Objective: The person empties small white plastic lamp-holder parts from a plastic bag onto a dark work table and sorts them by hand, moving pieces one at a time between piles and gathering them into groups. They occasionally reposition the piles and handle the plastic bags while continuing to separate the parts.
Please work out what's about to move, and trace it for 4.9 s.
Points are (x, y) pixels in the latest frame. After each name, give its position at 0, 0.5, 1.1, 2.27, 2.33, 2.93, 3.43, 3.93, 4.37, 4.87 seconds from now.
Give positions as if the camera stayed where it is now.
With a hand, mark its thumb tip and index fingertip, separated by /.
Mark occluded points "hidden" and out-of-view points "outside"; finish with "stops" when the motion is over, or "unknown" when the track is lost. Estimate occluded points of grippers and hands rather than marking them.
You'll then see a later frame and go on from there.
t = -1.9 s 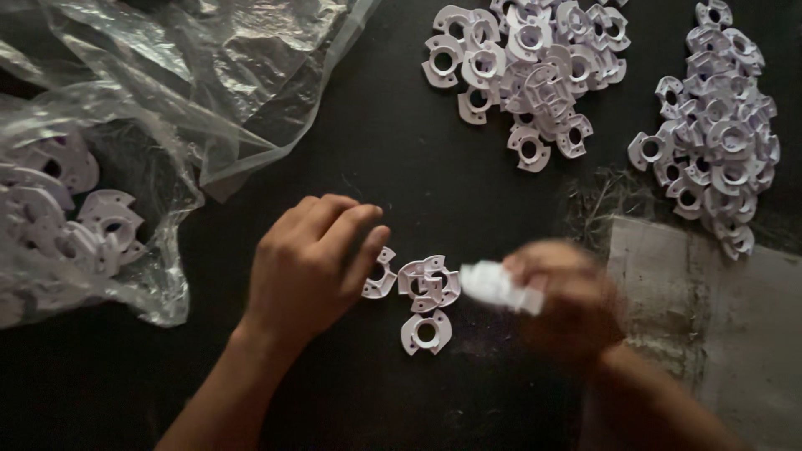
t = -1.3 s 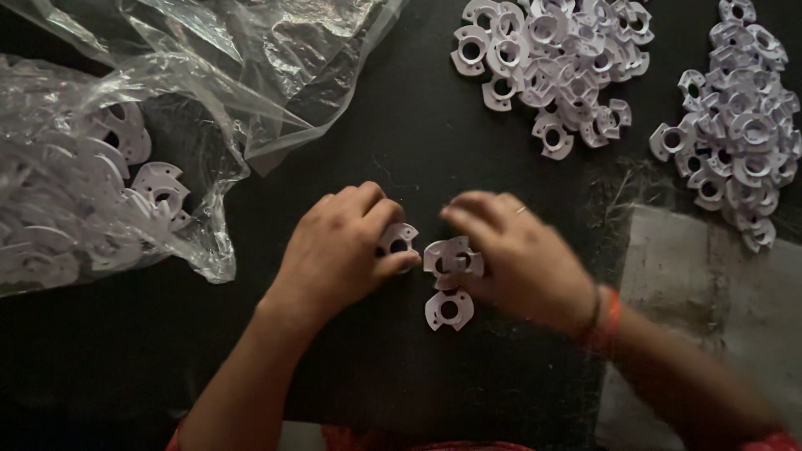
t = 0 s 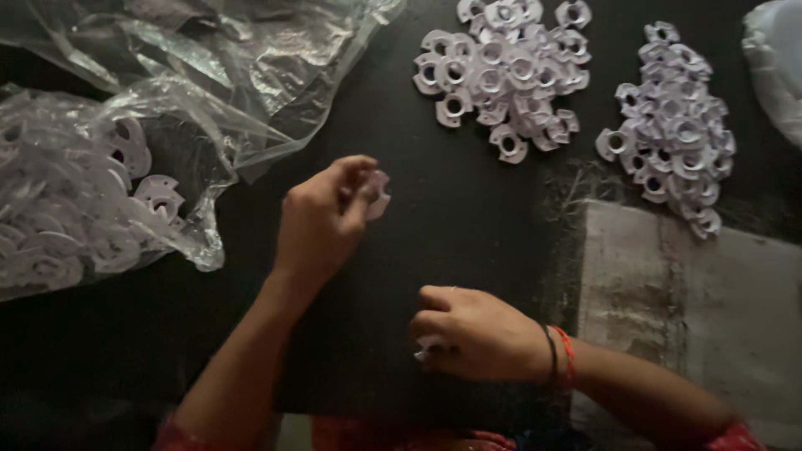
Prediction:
clear plastic bag of white parts: (94, 188) (94, 188) (100, 190) (80, 194) (80, 194) (80, 194) (80, 194) (79, 183) (96, 181) (12, 122)
white plastic lamp-holder part: (430, 347) (597, 235) hidden hidden hidden hidden hidden hidden hidden hidden
white plastic lamp-holder part: (373, 194) (470, 86) hidden hidden hidden hidden hidden hidden hidden hidden
handful of white parts: hidden hidden hidden (395, 259) (401, 261) (384, 272) (365, 267) hidden hidden hidden
small stack of white parts: hidden hidden hidden hidden hidden (452, 258) (544, 83) hidden hidden hidden
white plastic lamp-holder part: hidden hidden hidden (461, 296) (461, 296) (461, 296) (461, 296) (468, 286) (361, 226) hidden
left hand: (379, 183)/(377, 163) (491, 89)/(476, 37) (25, 230)/outside (361, 242)/(392, 228) (366, 245)/(388, 228) (378, 264)/(371, 234) (363, 260)/(362, 228) (194, 182)/(187, 152) (178, 216)/(149, 176) unknown
right hand: (428, 358)/(422, 336) (560, 221)/(561, 206) (234, 198)/(211, 190) (418, 273)/(405, 237) (425, 269)/(420, 230) (467, 241)/(452, 221) (563, 76)/(563, 52) (468, 307)/(445, 269) (350, 235)/(359, 229) (450, 222)/(450, 199)

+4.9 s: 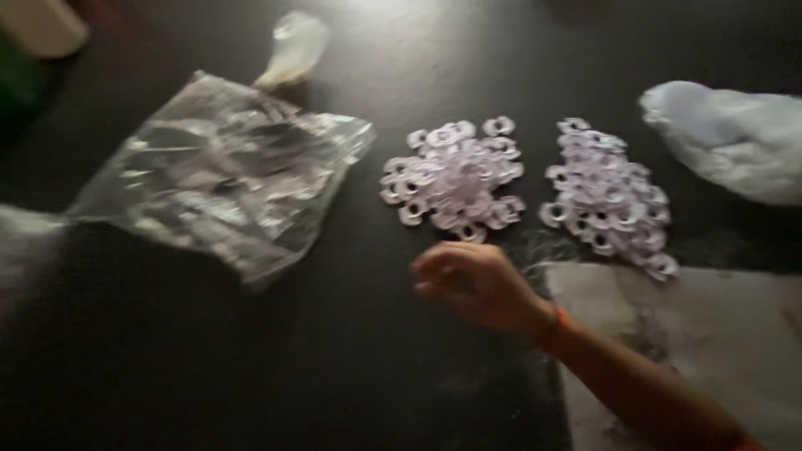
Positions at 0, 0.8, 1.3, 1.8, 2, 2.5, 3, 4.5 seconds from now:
clear plastic bag of white parts: (93, 271) outside hidden hidden hidden hidden hidden hidden
large empty clear plastic bag: (226, 173) (210, 151) (142, 173) stops
white plastic lamp-holder part: hidden hidden hidden (501, 205) (492, 226) (306, 279) stops
right hand: (426, 291)/(422, 273) (545, 301)/(548, 292) (507, 271)/(509, 241) (502, 224)/(499, 215) (534, 225)/(515, 220) (429, 295)/(425, 249) (425, 294)/(446, 231) (420, 370)/(421, 311)

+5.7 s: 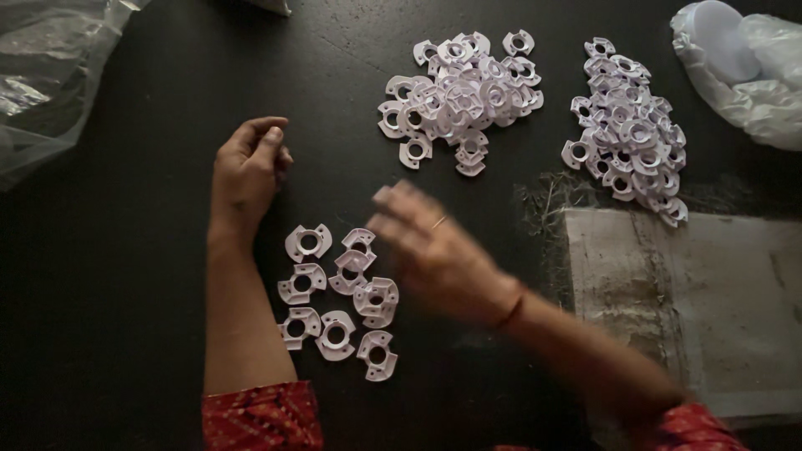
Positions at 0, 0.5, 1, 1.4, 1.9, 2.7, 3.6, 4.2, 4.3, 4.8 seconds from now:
right hand: (400, 256)/(381, 219) (413, 293)/(385, 280) (476, 145)/(464, 134) (421, 239)/(407, 227) (461, 171)/(467, 160) (402, 251)/(374, 240) (403, 294)/(389, 276) (422, 252)/(415, 239) (419, 263)/(411, 249) (410, 261)/(411, 235)

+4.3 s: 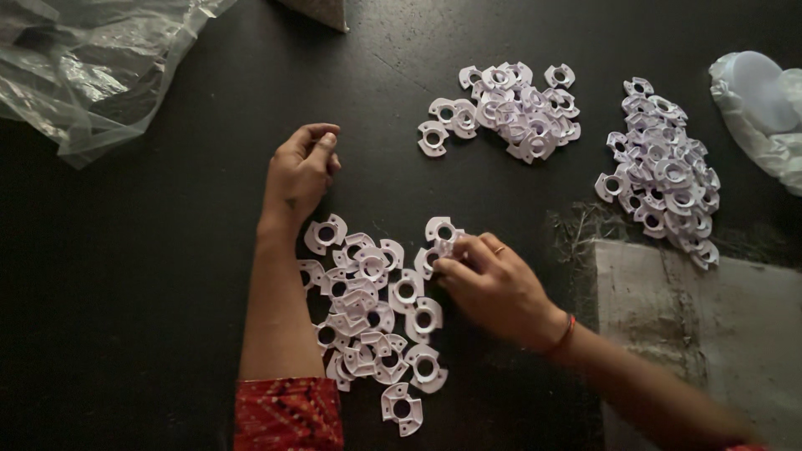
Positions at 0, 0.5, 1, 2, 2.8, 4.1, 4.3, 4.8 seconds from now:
group of white lamp-holder parts: (370, 313) (370, 313) (375, 320) (297, 244) (279, 249) stops
left hand: (330, 136)/(339, 133) (328, 136)/(338, 135) (345, 180)/(327, 153) (390, 314)/(342, 248) (583, 373)/(610, 348) outside outside (634, 436)/(639, 437)
right hand: (446, 278)/(440, 264) (437, 276)/(441, 251) (409, 387)/(394, 289) (402, 297)/(385, 257) (479, 315)/(480, 305) (483, 306)/(484, 298) (481, 311)/(482, 303) (483, 314)/(483, 307)

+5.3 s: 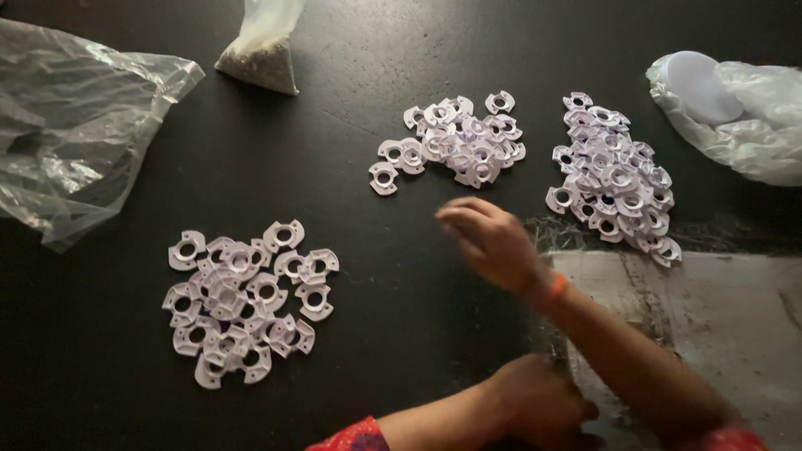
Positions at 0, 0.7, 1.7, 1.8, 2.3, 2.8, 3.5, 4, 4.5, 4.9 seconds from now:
white plastic lamp-holder part: hidden hidden hidden hidden hidden hidden (428, 262) (365, 272) (351, 286) (351, 286)
white plastic lamp-holder part: hidden hidden hidden hidden hidden hidden (447, 216) (447, 216) (447, 216) (368, 254)
left hand: (593, 443)/(571, 425) (616, 426)/(631, 417) (596, 431)/(599, 425) (598, 429)/(601, 424) (615, 438)/(631, 399) outside/(585, 429) outside/(610, 421) outside/(597, 423) outside/(590, 421) outside/(579, 422)
right hand: (451, 231)/(445, 219) (372, 265)/(354, 242) (424, 172)/(416, 147) (440, 166)/(436, 141) (350, 232)/(343, 220) (463, 222)/(446, 196) (442, 279)/(444, 263) (413, 308)/(383, 289) (416, 276)/(389, 250) (394, 254)/(369, 237)

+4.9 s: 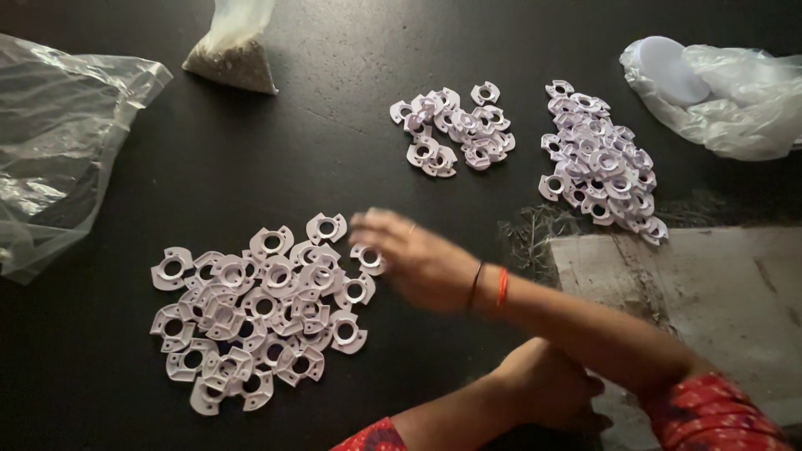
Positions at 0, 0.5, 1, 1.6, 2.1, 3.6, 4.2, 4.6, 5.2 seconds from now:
small bunch of white parts: hidden hidden hidden hidden hidden (451, 135) (460, 235) (388, 262) hidden
right hand: (394, 254)/(367, 239) (419, 187)/(419, 173) (357, 242)/(353, 198) (427, 195)/(419, 175) (465, 177)/(468, 149) (380, 253)/(360, 234) (468, 250)/(454, 233) (398, 254)/(382, 224) (449, 265)/(436, 235)

